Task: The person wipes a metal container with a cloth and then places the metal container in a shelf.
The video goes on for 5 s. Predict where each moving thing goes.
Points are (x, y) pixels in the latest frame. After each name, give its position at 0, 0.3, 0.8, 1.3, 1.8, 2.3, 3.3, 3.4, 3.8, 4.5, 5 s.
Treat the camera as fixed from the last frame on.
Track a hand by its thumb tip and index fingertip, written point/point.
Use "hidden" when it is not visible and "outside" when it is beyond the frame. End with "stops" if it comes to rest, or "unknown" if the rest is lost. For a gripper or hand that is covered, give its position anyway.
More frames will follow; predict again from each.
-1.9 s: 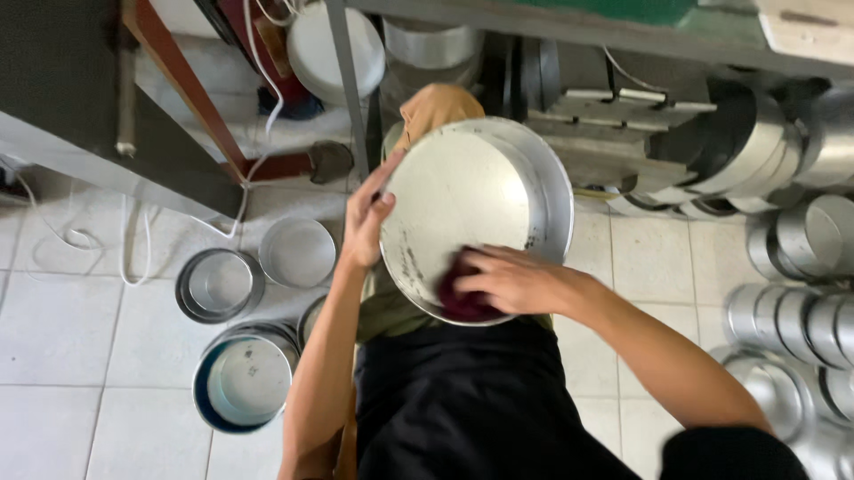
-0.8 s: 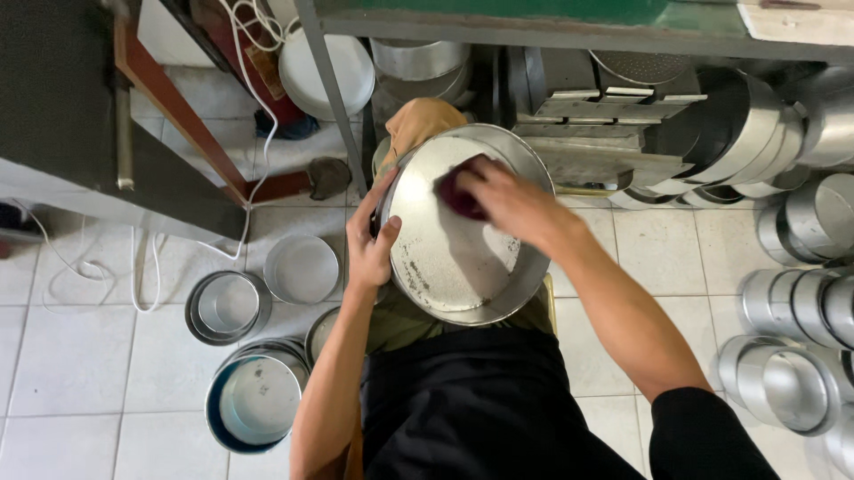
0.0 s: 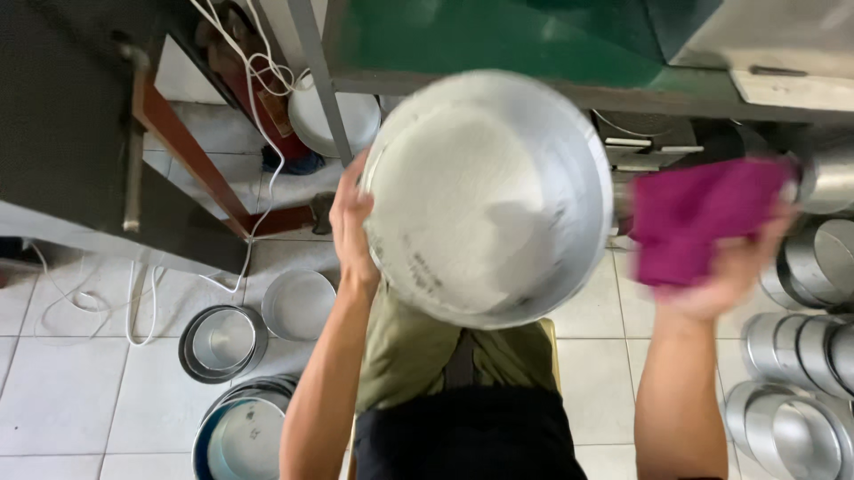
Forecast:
large round aluminium pan: (486, 200) (494, 48) (493, 47) (498, 51) (498, 51) hidden hidden hidden hidden hidden hidden
magenta cloth: (697, 217) (621, 154) (564, 112) (494, 143) (302, 222) (271, 304) (256, 299) (261, 308) (258, 322) (264, 331) (270, 333)
blue-rimmed round pan: (246, 441) (246, 441) (246, 441) (246, 441) (246, 441) (246, 441) (246, 441) (246, 441) (246, 441) (211, 472) outside
left hand: (367, 194)/(372, 153) (393, 12)/outside (418, 34)/(401, 37) (394, 115)/(401, 96) (296, 222)/(293, 208) (251, 384)/(237, 389) (343, 439)/(340, 435) (348, 437)/(348, 429) (360, 434)/(363, 417) outside outside
right hand: (723, 235)/(771, 198) (663, 119)/(665, 75) (563, 98)/(556, 65) (505, 146)/(505, 131) (303, 258)/(266, 193) (293, 299)/(257, 305) (264, 291)/(226, 281) (258, 302)/(235, 297) (253, 313)/(236, 312) (272, 322)/(240, 331) (278, 323)/(244, 333)

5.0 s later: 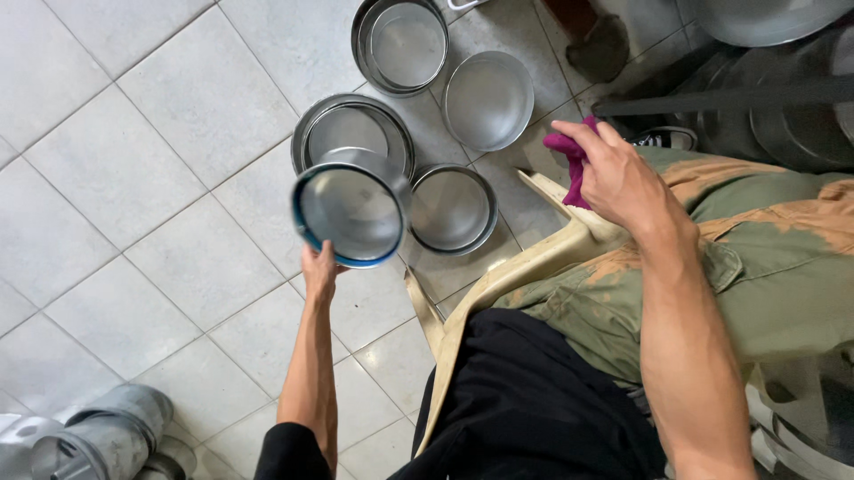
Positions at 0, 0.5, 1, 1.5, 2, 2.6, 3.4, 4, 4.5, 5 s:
magenta cloth: (572, 160) (568, 164) (560, 173) stops
blue-rimmed round pan: (350, 213) (462, 218) stops
nested pair of small metal pans: (350, 139) (350, 139) (350, 139) (356, 151) (368, 167) (361, 176) (271, 166) (364, 174) (371, 168) (371, 168)
stained round metal pan: (352, 144) (352, 144) (352, 144) (352, 144) (352, 144) (369, 162) (273, 149) (370, 163) stops
left hand: (328, 244)/(327, 237) (423, 237)/(415, 219) (329, 182)/(305, 183) (343, 184)/(308, 185) (348, 204)/(337, 204) (347, 209)/(347, 213) (279, 212)/(268, 214) (354, 211)/(338, 201) (343, 198)/(323, 178) (346, 190)/(312, 171)
right hand: (596, 165)/(550, 124) (590, 173)/(545, 134) (579, 179)/(536, 145) (572, 181)/(533, 150) (568, 178)/(529, 148) (581, 180)/(536, 149) (577, 177)/(537, 149) (582, 179)/(537, 148) (579, 178)/(535, 146) (574, 177)/(535, 149)

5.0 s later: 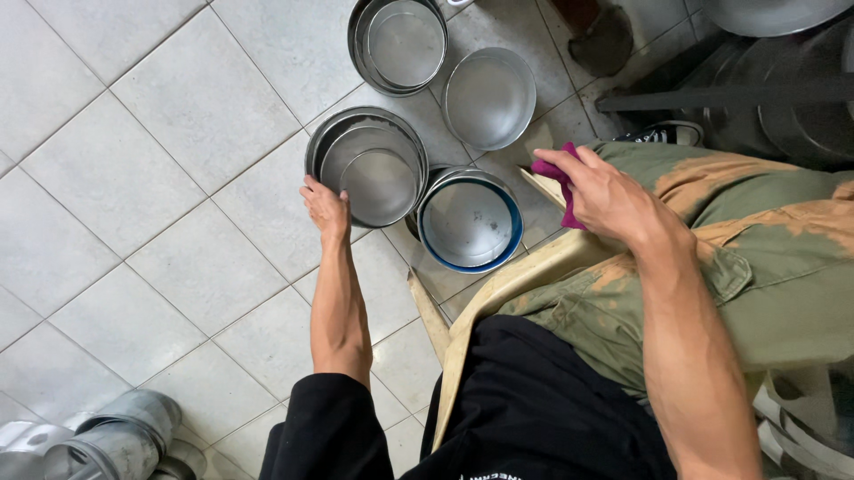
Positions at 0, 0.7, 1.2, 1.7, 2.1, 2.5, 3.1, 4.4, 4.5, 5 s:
magenta cloth: (560, 181) (558, 181) (564, 180) (570, 178) (565, 177) (574, 180) (662, 188) outside outside outside
nested pair of small metal pans: (374, 175) (365, 168) (388, 80) (401, 29) (416, 31) stops
stained round metal pan: (367, 167) (367, 167) (367, 167) (367, 167) (367, 167) (376, 166) (424, 132) outside outside outside
left hand: (344, 195)/(309, 176) (328, 194)/(328, 189) (358, 127)/(353, 128) (383, 77)/(380, 86) (333, 165)/(295, 161) (346, 204)/(339, 200) (346, 153)/(330, 114) outside outside outside
right hand: (577, 185)/(536, 156) (576, 188)/(534, 156) (582, 184)/(538, 153) (591, 185)/(543, 158) (588, 186)/(540, 159) (596, 190)/(546, 159) (662, 180)/(711, 98) outside outside outside

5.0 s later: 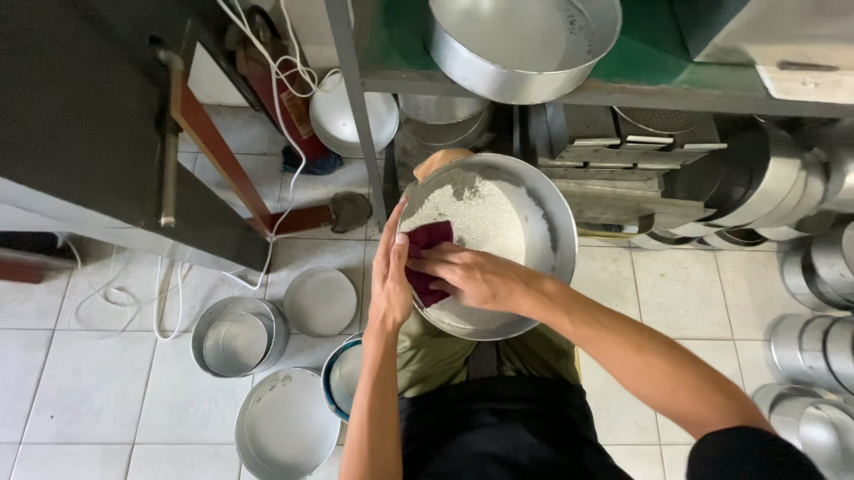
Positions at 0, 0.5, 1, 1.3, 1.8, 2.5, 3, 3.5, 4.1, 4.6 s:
magenta cloth: (427, 260) (520, 230) (424, 240) (419, 238) (437, 276) (519, 242) (428, 234) (520, 254) (439, 210) (437, 289)
left hand: (399, 235)/(404, 199) (411, 233)/(414, 200) (408, 233)/(412, 199) (398, 233)/(403, 199) (410, 235)/(414, 200) (429, 239)/(427, 197) (419, 245)/(413, 201) (420, 267)/(418, 202) (410, 241)/(413, 202) (397, 237)/(405, 203)
right hand: (428, 281)/(414, 275) (544, 243)/(519, 218) (427, 248)/(410, 223) (415, 256)/(414, 232) (452, 281)/(429, 287) (530, 256)/(527, 231) (438, 258)/(421, 251) (546, 274)/(515, 242) (446, 225)/(440, 211) (463, 296)/(438, 307)

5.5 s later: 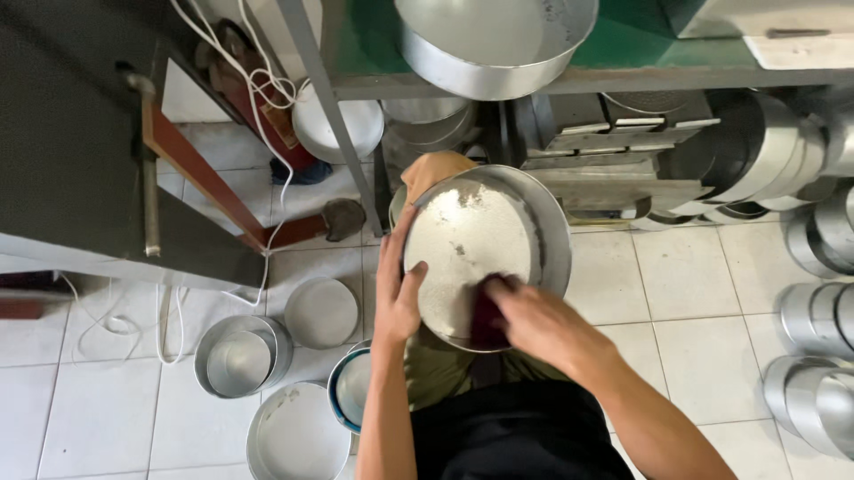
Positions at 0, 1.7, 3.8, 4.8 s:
magenta cloth: (492, 311) (425, 283) (444, 210) (427, 228)
left hand: (422, 267)/(414, 209) (754, 372)/(671, 260) unknown
right hand: (506, 332)/(491, 302) (463, 311)/(422, 308) (440, 244)/(427, 203) (437, 260)/(426, 246)

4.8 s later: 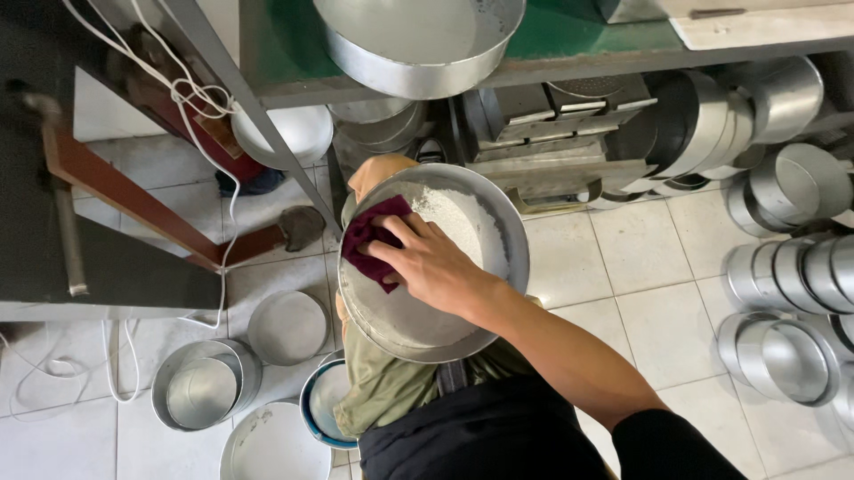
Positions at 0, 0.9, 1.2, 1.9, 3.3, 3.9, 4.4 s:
magenta cloth: (375, 240) (427, 205) (476, 279) (413, 207) (406, 325) (479, 275) (386, 280)
right hand: (389, 271)/(376, 258) (421, 242)/(413, 204) (488, 295)/(465, 270) (396, 243)/(397, 206) (410, 341)/(397, 323) (479, 286)/(480, 268) (390, 303)/(376, 294)

